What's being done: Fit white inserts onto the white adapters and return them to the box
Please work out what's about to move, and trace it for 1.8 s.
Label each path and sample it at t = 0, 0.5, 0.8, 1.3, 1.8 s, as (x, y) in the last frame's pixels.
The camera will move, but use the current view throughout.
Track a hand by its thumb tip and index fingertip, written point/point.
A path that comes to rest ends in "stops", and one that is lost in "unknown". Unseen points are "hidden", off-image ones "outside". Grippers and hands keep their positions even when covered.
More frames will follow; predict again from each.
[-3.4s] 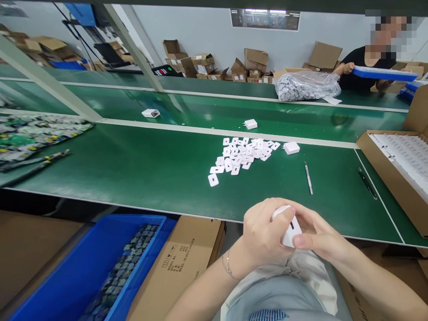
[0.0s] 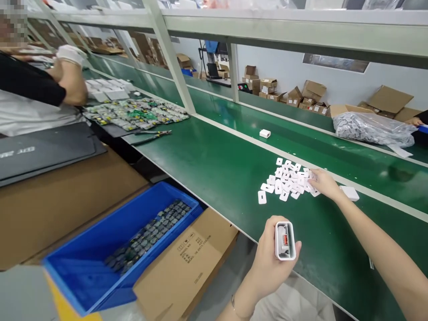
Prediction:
white power adapter: (285, 241) (304, 263) (315, 272) (326, 286) (349, 284)
white slotted insert: (311, 176) (315, 273) (330, 286) (347, 309) (365, 312)
left hand: (295, 242)/(292, 232) (331, 284)/(313, 249) (342, 298)/(321, 253) (343, 304)/(357, 299) (354, 320)/(349, 262)
right hand: (309, 179)/(308, 172) (309, 299)/(308, 259) (330, 317)/(335, 255) outside/(341, 247) outside/(360, 258)

